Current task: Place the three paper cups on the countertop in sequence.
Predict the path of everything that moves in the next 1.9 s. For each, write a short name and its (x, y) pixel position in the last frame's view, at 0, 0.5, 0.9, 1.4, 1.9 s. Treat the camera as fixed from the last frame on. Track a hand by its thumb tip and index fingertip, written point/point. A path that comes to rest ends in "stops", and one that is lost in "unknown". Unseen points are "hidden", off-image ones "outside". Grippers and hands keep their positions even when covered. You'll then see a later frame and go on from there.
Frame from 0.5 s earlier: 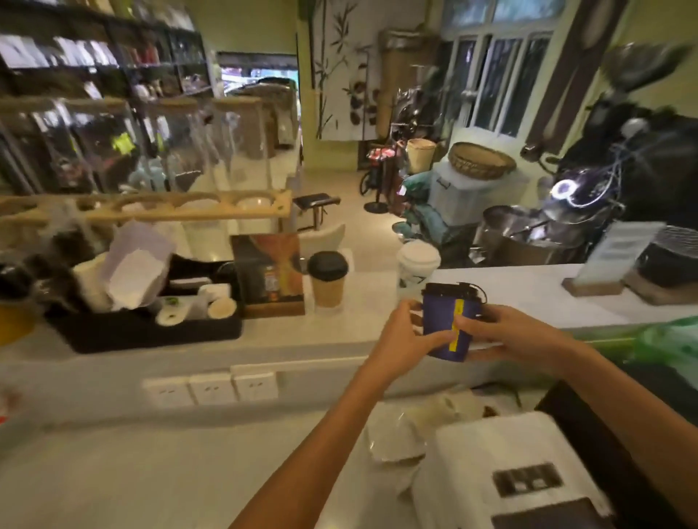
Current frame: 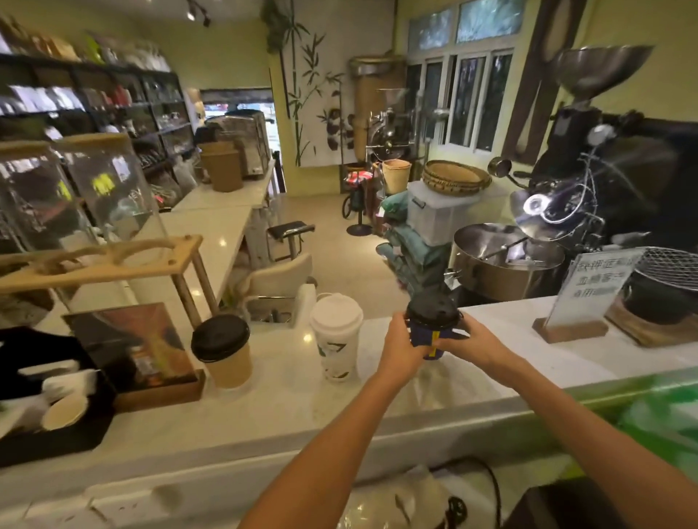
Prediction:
left hand: (438, 348)/(416, 319) (380, 371)/(382, 372) outside outside outside
right hand: (436, 348)/(438, 319) (462, 337)/(467, 329) outside outside outside

